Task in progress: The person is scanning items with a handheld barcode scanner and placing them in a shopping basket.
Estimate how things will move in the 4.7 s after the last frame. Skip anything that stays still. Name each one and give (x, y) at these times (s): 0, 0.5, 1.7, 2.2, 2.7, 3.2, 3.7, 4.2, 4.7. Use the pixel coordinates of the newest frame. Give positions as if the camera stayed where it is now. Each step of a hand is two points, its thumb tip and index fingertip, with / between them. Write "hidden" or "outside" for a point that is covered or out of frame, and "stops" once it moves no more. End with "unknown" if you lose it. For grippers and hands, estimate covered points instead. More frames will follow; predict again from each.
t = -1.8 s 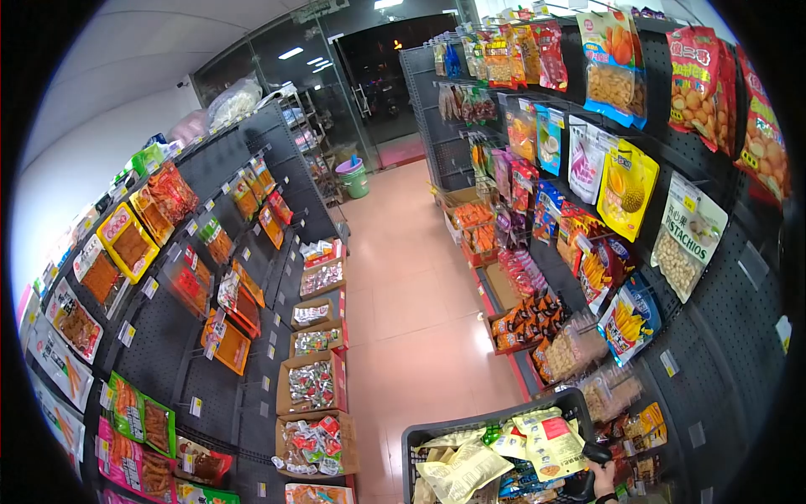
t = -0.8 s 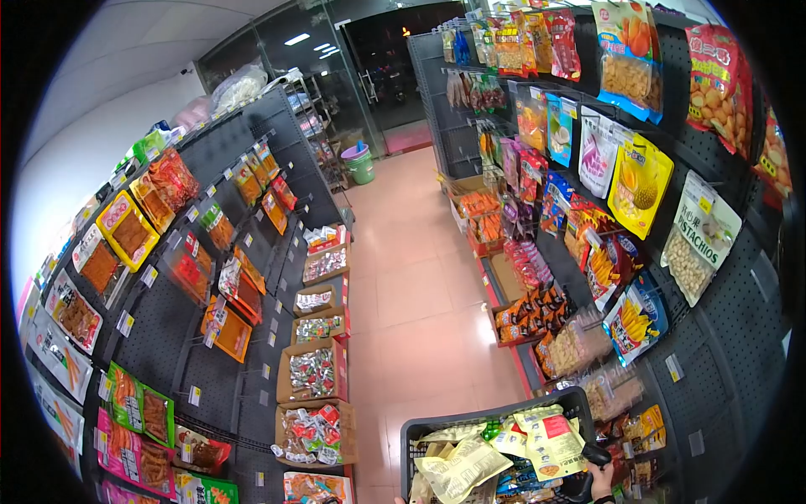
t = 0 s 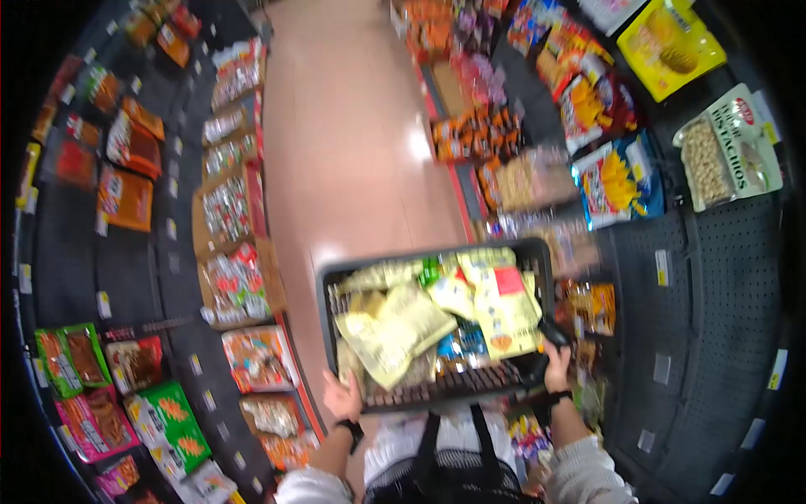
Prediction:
dark gray shopping basket: (436, 328) (443, 345) (444, 330) stops
black handheld barcode scanner: (554, 335) (560, 343) (580, 417) (590, 423) (592, 399) (634, 421) (648, 385) (643, 360) (633, 353)
cream and brown peanut bag: (393, 333) (393, 333) (393, 333) (392, 326) (411, 361) (552, 358) (620, 380) (605, 326) (617, 307)
left hand: (358, 386)/(329, 381) (357, 383)/(340, 388) (404, 406)/(395, 398) (401, 347)/(404, 348) (379, 408)/(372, 374) (530, 410)/(518, 388) (641, 385)/(634, 340) (611, 307)/(605, 310) (620, 301)/(619, 289)
right hand: (550, 354)/(552, 344) (553, 350)/(556, 346) (564, 418)/(562, 412) (577, 428)/(577, 415) (586, 424)/(592, 402) (622, 439)/(641, 371) (638, 391)/(626, 363) (629, 370)/(627, 356) (619, 360)/(625, 344)

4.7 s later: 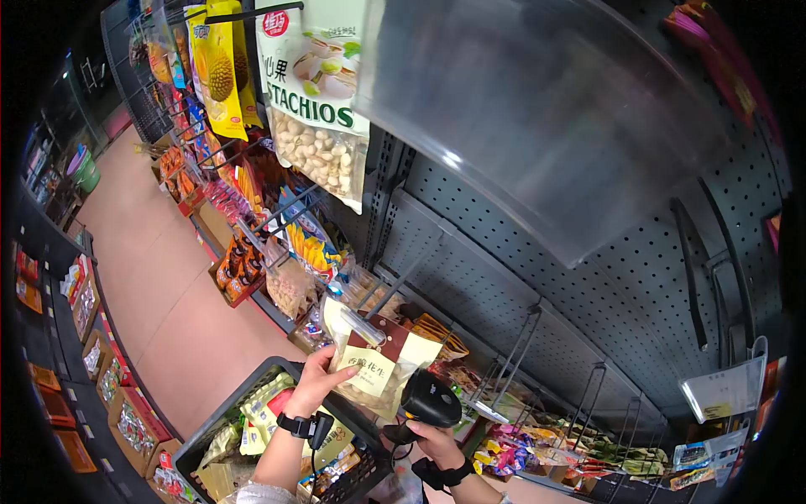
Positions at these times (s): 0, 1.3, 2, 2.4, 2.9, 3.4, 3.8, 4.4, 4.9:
black handheld barcode scanner: (431, 399) (428, 377) (428, 384) (423, 386) (430, 401) (452, 487) (382, 503) (335, 480) (361, 481)
cream and brown peanut bag: (378, 362) (378, 342) (378, 348) (383, 341) (404, 303) (408, 283) stops
left hand: (356, 367)/(355, 349) (361, 340)/(359, 325) (357, 343)/(355, 327) (360, 339)/(358, 322) (392, 299)/(386, 289) (315, 394)/(302, 375) (228, 485)/(215, 480) (252, 491)/(227, 476) (219, 454)/(216, 449)
right hand: (408, 422)/(411, 397) (404, 400)/(411, 377) (402, 403)/(411, 379) (399, 405)/(408, 381) (404, 417)/(417, 395) (422, 503)/(419, 488) outside (333, 497)/(335, 492) (360, 498)/(359, 488)

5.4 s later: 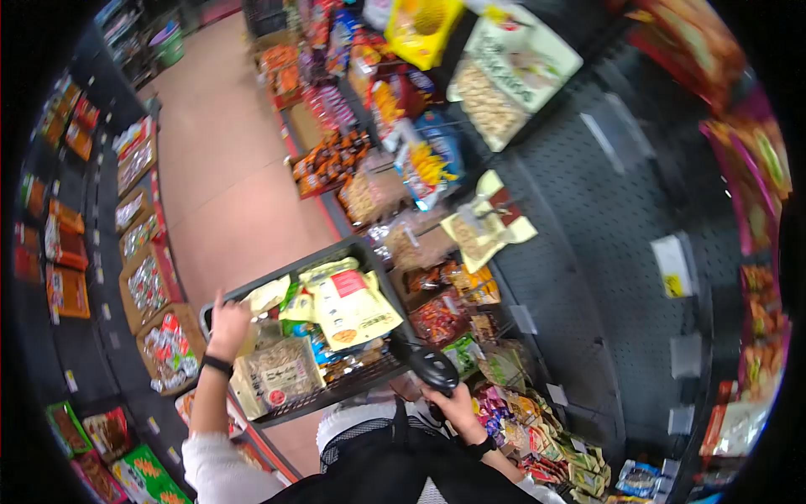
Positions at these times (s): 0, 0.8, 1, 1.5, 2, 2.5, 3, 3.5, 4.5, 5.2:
black handheld barcode scanner: (431, 368) (478, 422) (525, 415) (523, 442) (487, 424) (485, 314) (496, 269) (510, 256) (470, 390) (478, 422)
cream and brown peanut bag: (263, 300) (486, 387) (497, 378) (346, 464) (354, 424) (432, 269) (445, 247) (457, 234) (480, 226) (480, 226)
yellow rice cracker bag with red label: (350, 304) (350, 304) (350, 304) (350, 304) (350, 304) (350, 304) (350, 304) (350, 304) (350, 304) (346, 288)
left hand: (243, 311)/(243, 312) (513, 443)/(522, 433) (495, 412)/(482, 362) (356, 441)/(352, 453) (371, 396)/(369, 400) (424, 249)/(428, 245) (434, 226)/(437, 222) (448, 212)/(450, 207) (348, 343)/(329, 309) (287, 315)/(306, 297)
right hand: (424, 390)/(424, 378) (472, 436)/(485, 404) (503, 437)/(515, 403) (512, 462)/(507, 435) (484, 449)/(481, 421) (466, 327)/(487, 290) (480, 279)/(491, 264) (492, 265)/(502, 254) (446, 400)/(455, 383) (457, 437)/(465, 417)

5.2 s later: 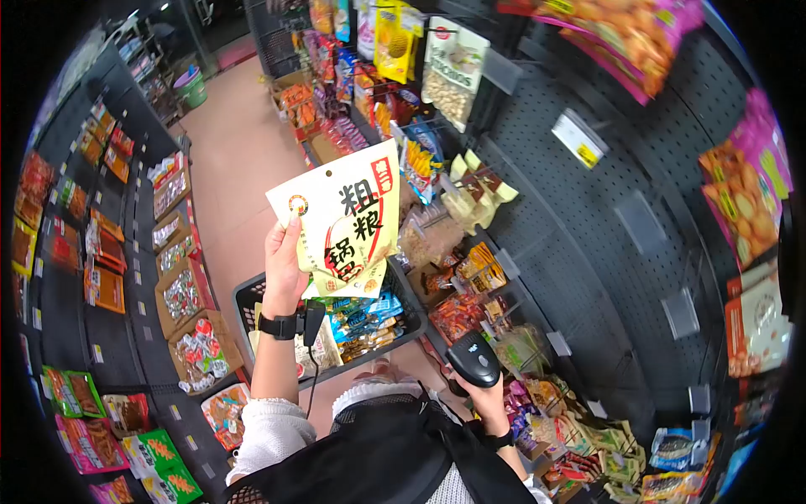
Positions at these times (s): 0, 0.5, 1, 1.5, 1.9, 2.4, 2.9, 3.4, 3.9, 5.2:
black handheld barcode scanner: (472, 360) (511, 403) (467, 433) (512, 395) (527, 367) (536, 302) (544, 294) (543, 294) (544, 293) (480, 346)
yellow rice cracker bag with red label: (343, 217) (444, 339) (388, 391) (479, 347) (493, 331) (491, 280) (499, 268) (498, 272) (503, 267) (533, 239)
yellow rice cracker bag with red label: (353, 282) (353, 282) (353, 282) (353, 282) (353, 282) (353, 282) (353, 282) (353, 282) (353, 282) (331, 276)
left hand: (297, 214)/(311, 205) (357, 282)/(369, 287) (391, 327)/(390, 325) (473, 317)/(474, 324) (482, 299)/(484, 306) (476, 249)/(479, 256) (488, 241)/(491, 248) (488, 244)/(492, 251) (493, 240)/(496, 246) (295, 254)/(305, 259)
right hand: (452, 376)/(460, 357) (485, 426)/(505, 386) (464, 456)/(475, 418) (495, 405)/(515, 373) (510, 373)/(521, 361) (522, 307)/(530, 300) (531, 298)/(540, 291) (530, 295)/(539, 290) (531, 292)/(538, 287) (466, 362)/(472, 344)

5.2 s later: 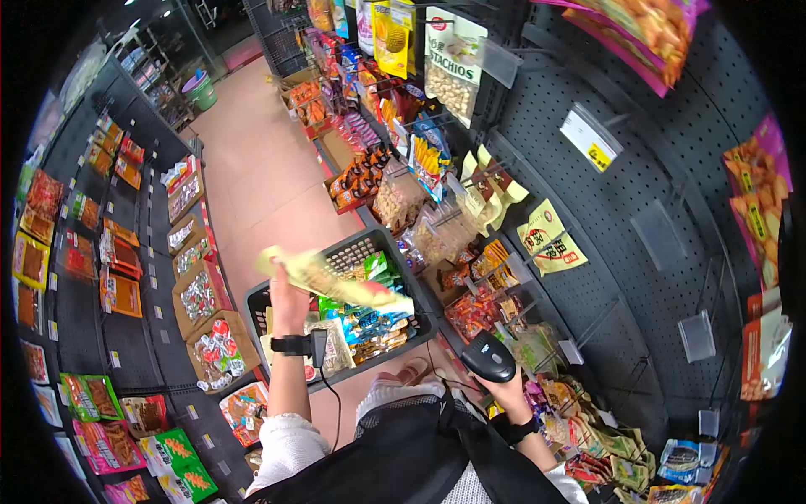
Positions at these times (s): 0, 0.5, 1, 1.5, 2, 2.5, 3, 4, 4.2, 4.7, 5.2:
black handheld barcode scanner: (487, 358) (453, 379) (526, 343) (542, 304) (547, 299) (550, 296) (554, 299) (392, 369) (410, 379) (288, 431) (384, 459)
yellow rice cracker bag with red label: (338, 282) (314, 319) (482, 307) (496, 287) (508, 268) (512, 263) (534, 256) stops
clear and beige seed pouch: (315, 350) (315, 350) (315, 350) (315, 350) (315, 350) (315, 350) (315, 350) (276, 343) (231, 349) (180, 385) (311, 411)
left hand: (298, 263)/(309, 268) (316, 262)/(327, 269) (472, 282)/(475, 286) (490, 248)/(494, 260) (503, 240)/(505, 251) (505, 236)/(508, 245) (405, 308)/(406, 304) (281, 355)/(283, 351) (234, 342)/(237, 345) (158, 312)/(157, 312) (288, 345)/(283, 339)
right hand: (472, 374)/(480, 356) (460, 404)/(460, 361) (506, 365)/(520, 332) (528, 310)/(536, 301) (532, 302)/(541, 295) (538, 298)/(543, 289) (536, 301)/(541, 293) (375, 376)/(387, 364) (387, 382)/(396, 373) (286, 452)/(291, 404) (369, 482)/(390, 424)

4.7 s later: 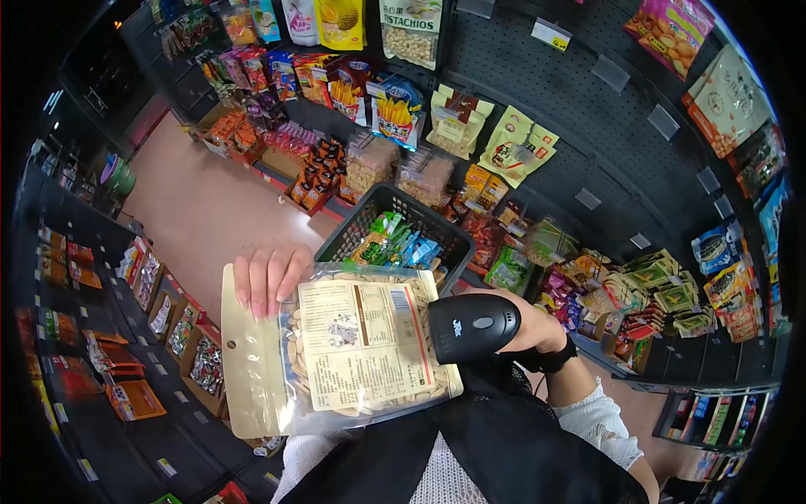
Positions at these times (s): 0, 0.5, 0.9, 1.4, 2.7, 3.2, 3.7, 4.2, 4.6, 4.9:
black handheld barcode scanner: (472, 328) (555, 293) (600, 252) (608, 215) (604, 236) (528, 254) (565, 219) (694, 210) (717, 255) (714, 266)
clear and beige seed pouch: (343, 346) (490, 273) (556, 248) (567, 221) (565, 197) stops
clear and beige seed pouch: (367, 321) (367, 321) (367, 321) (367, 321) (367, 321) (356, 322) (385, 276) (558, 197) (624, 205) (621, 212)
left hand: (246, 293)/(243, 296) (441, 221)/(431, 221) (552, 223)/(550, 222) (560, 199)/(560, 198) (453, 240)/(448, 237) (341, 333)/(333, 331) (377, 296)/(376, 291) (532, 196)/(541, 186) (624, 223)/(623, 211) (621, 225)/(618, 220)
right hand: (483, 354)/(459, 296) (562, 320)/(537, 263) (591, 260)/(593, 248) (604, 221)/(603, 216) (591, 236)/(590, 233) (510, 265)/(514, 256) (567, 239)/(555, 237) (700, 242)/(696, 251) (709, 290)/(701, 291) (707, 293)/(694, 301)

